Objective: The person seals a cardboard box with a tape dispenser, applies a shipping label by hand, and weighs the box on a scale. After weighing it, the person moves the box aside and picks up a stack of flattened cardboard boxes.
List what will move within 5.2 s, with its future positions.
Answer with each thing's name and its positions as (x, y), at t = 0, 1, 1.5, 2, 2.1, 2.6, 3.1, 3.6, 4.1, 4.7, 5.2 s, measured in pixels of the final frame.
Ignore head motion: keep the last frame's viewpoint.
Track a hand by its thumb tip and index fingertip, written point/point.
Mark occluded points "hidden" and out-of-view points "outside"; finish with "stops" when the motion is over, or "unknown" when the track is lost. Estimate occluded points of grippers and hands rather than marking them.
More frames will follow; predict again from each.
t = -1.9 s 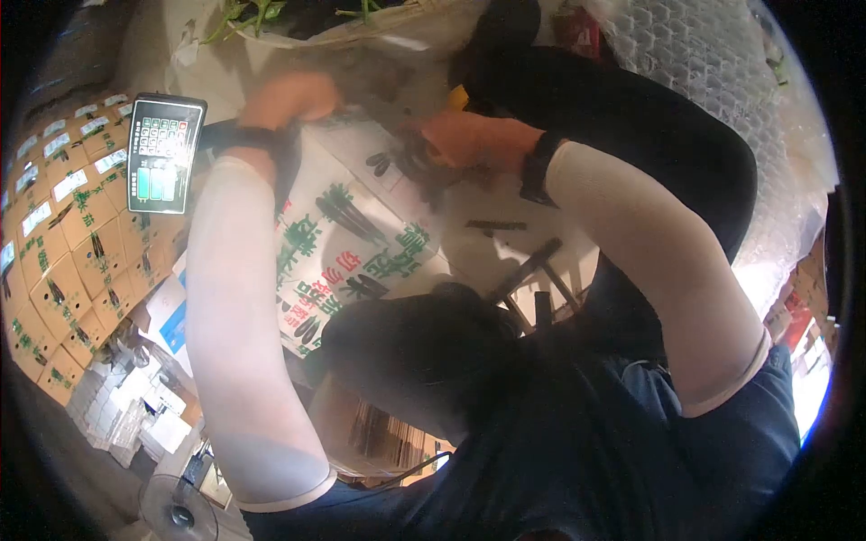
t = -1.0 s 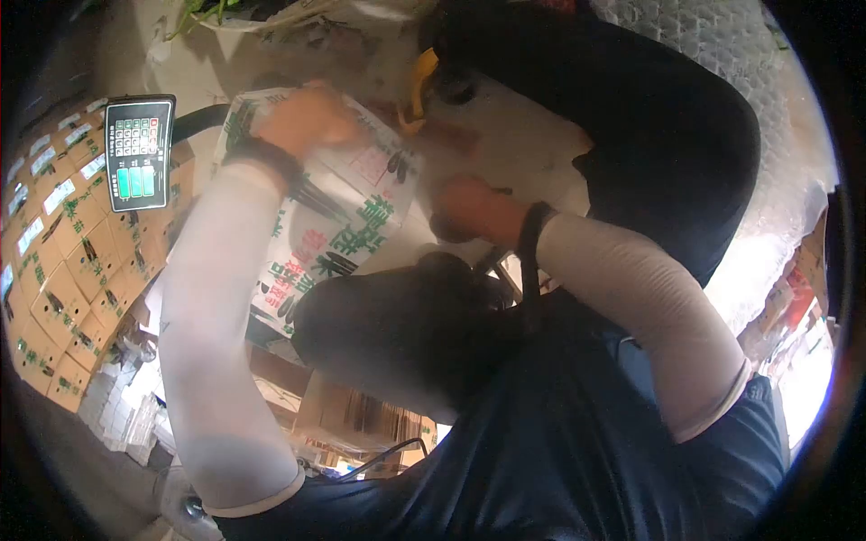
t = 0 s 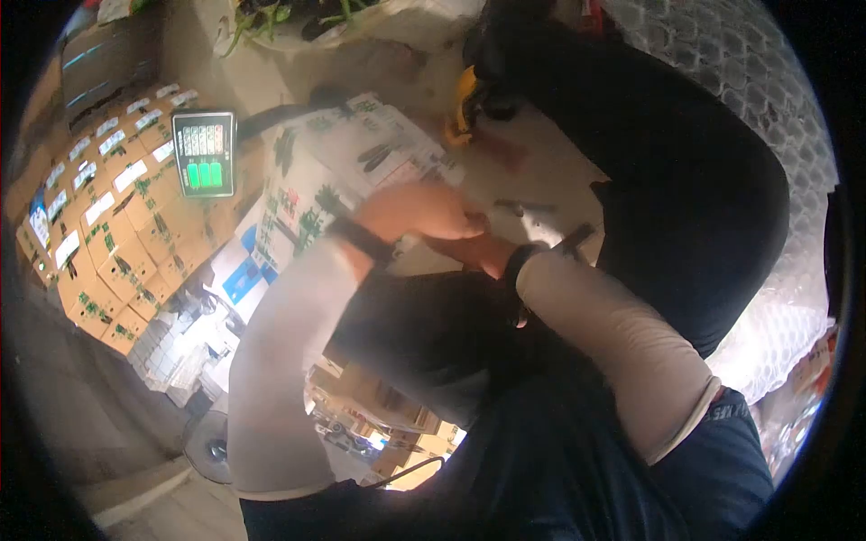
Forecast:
white cardboard box with green and red print: (345, 189) (336, 212) (331, 214) (330, 221) (336, 219) (334, 236) (331, 224) (321, 238) (310, 221) (319, 202) (343, 220)
roll of clear tape: hidden (401, 147) (408, 148) (392, 159) (414, 173) (459, 288) (429, 241) (388, 179) hidden hidden (378, 153)
left hand: (470, 222)/(473, 199) (303, 286)/(317, 274) (301, 285)/(319, 270) (299, 285)/(320, 269) (299, 281)/(321, 268) (295, 290)/(317, 273) (307, 303)/(333, 282) (358, 292)/(391, 270) (214, 204)/(241, 187) (308, 147)/(327, 156) (347, 147)/(369, 125)
right hand: (427, 224)/(426, 203) (333, 115)/(330, 109) (355, 107)/(345, 102) (405, 154)/(391, 135) (427, 184)/(415, 161) (459, 294)/(459, 276) (439, 279)/(440, 264) (389, 164)/(389, 158) (387, 147)/(387, 136) (376, 149)/(379, 137) (392, 150)/(379, 133)

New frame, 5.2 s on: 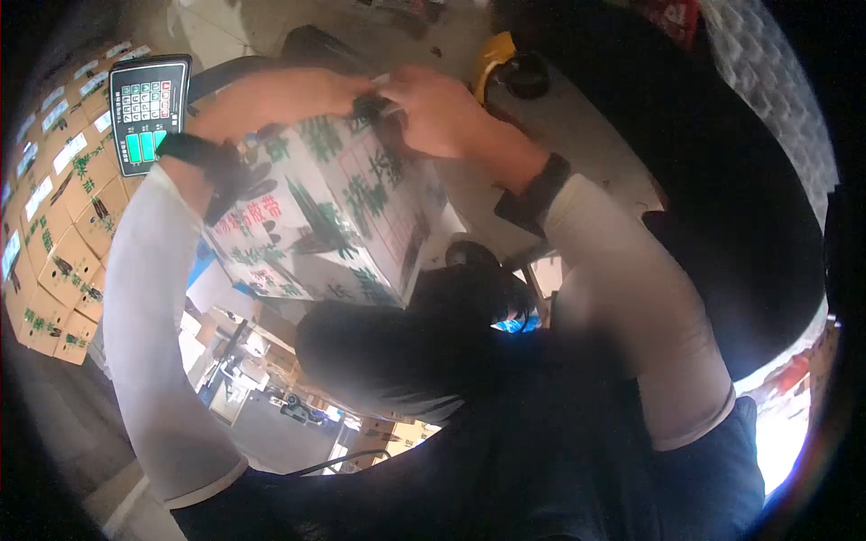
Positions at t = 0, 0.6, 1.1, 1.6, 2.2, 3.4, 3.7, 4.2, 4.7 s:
white cardboard box with green and red print: (332, 210) (322, 216) (332, 217) (334, 225) (319, 187) (303, 191) (295, 202) stops
roll of clear tape: (383, 122) (427, 190) (443, 218) hidden hidden (390, 169) (391, 164) (386, 138) (378, 157)
left hand: (346, 112)/(373, 84) (392, 168)/(402, 125) (393, 175)/(411, 127) (389, 178)/(381, 117) (201, 197)/(184, 180) (257, 284)/(259, 279) (300, 262)/(311, 244) (405, 134)/(394, 146) (400, 147)/(391, 159)
right hand: (403, 121)/(385, 96) (435, 176)/(421, 150) (449, 207)/(445, 190) (465, 291)/(467, 285) (437, 281)/(433, 271) (379, 160)/(376, 152) (366, 153)/(369, 133) (387, 129)/(374, 121) (516, 200)/(523, 195)

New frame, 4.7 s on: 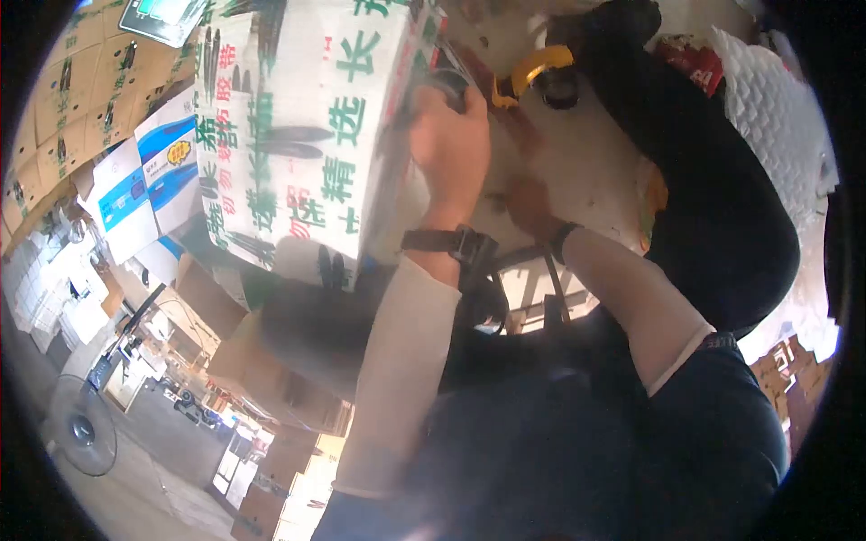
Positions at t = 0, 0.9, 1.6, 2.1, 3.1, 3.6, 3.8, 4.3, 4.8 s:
white cardboard box with green and red print: (311, 135) (311, 135) (311, 135) (311, 135) (311, 135) (301, 118) (299, 119) (302, 112) (310, 108)
roll of clear tape: (441, 95) (450, 90) (443, 74) (456, 96) (143, 136) hidden hidden hidden hidden
small dark knife: (506, 202) (453, 44) (448, 39) (444, 43) (482, 222) (492, 223) stops
left hand: (473, 91)/(450, 103) (474, 95)/(446, 100) (470, 88)/(416, 80) (432, 80)/(425, 85) (91, 172)/(94, 148) (186, 119)/(181, 120) (187, 119)/(182, 116) (190, 120)/(189, 111) (186, 126)/(191, 114)
right hand: (509, 202)/(515, 199) (479, 59)/(473, 55) (477, 58)/(470, 54) (462, 63)/(454, 56) (476, 185)/(478, 179) outside (409, 68)/(425, 50) (431, 5)/outside outside/(358, 3)

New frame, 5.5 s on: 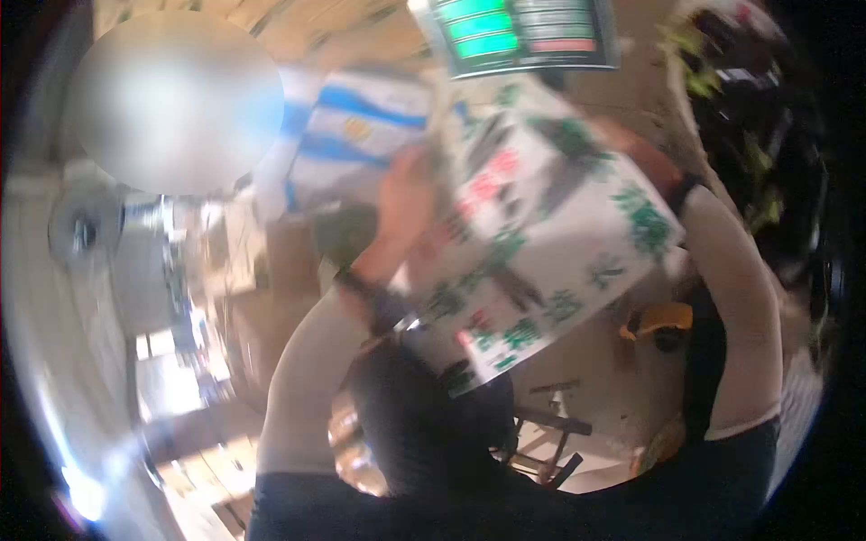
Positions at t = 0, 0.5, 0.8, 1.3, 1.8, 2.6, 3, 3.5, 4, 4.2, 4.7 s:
white cardboard box with green and red print: (534, 237) (535, 235) (525, 245) (530, 262) (530, 262) (530, 262) (530, 262) (512, 250) (520, 269) (536, 266) (550, 264)
roll of clear tape: hidden (405, 169) (403, 162) (274, 403) (350, 514) (417, 411) (324, 312) (378, 278) (422, 251) (436, 242) (434, 244)
left hand: (424, 160)/(425, 155) (417, 162)/(421, 155) (403, 158)/(401, 144) (211, 362)/(206, 352) (273, 484)/(286, 487) (366, 427)/(376, 379) (316, 310)/(309, 293) (465, 299)/(460, 288) (455, 257)/(453, 251) (445, 237)/(445, 233) (428, 229)/(435, 227)
right hand: (554, 126)/(540, 122) (659, 200)/(646, 189) (515, 367)/(518, 343) (565, 435)/(585, 400) outside/(573, 526) (672, 469)/(678, 469) unknown

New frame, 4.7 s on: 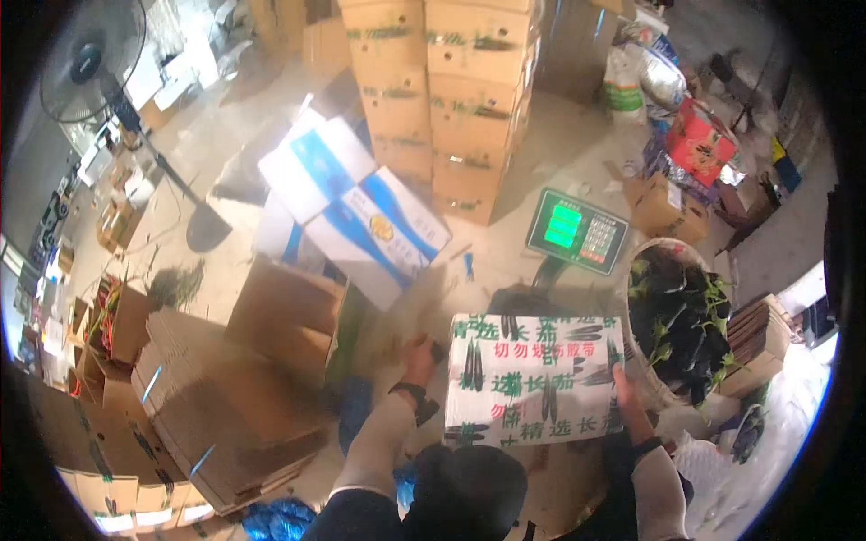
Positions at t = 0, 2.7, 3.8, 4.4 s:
left hand: (435, 338)/(437, 338) (408, 344)/(406, 343) (559, 483)/(563, 467) (558, 464)/(559, 461)
right hand: (620, 365)/(610, 372) (494, 183)/(488, 167) (598, 462)/(603, 454) (602, 456)/(605, 447)

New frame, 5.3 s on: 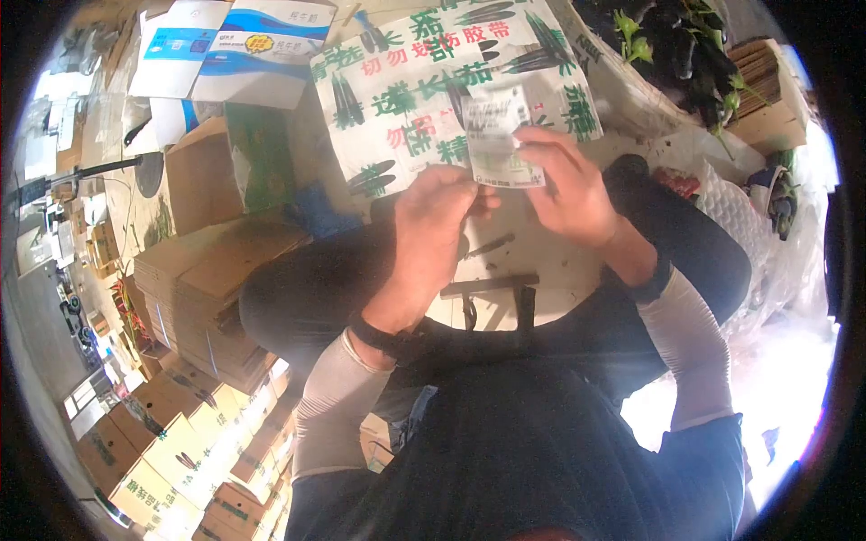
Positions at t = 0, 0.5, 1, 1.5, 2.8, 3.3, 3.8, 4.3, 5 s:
white shipping label: (502, 135) (459, 136) (508, 140) (556, 146) (622, 165) (731, 52) (489, 78) (500, 77) (512, 76)
label backing paper: hidden hidden hidden hidden (597, 185) (251, 136) (304, 238) (329, 150) hidden
left hand: (466, 182)/(472, 180) (500, 188)/(500, 188) (563, 189)/(549, 181) (572, 184)/(571, 184) (608, 197)/(604, 187) (243, 156)/(251, 146) (306, 243)/(308, 242) (341, 157)/(343, 157) (375, 189)/(377, 185)
right hand: (532, 181)/(523, 152) (516, 198)/(502, 171) (573, 180)/(552, 176) (606, 200)/(585, 177) (633, 183)/(609, 173) (717, 51)/(718, 38) (500, 199)/(487, 136) (444, 76)/(432, 33) (582, 106)/(591, 74)

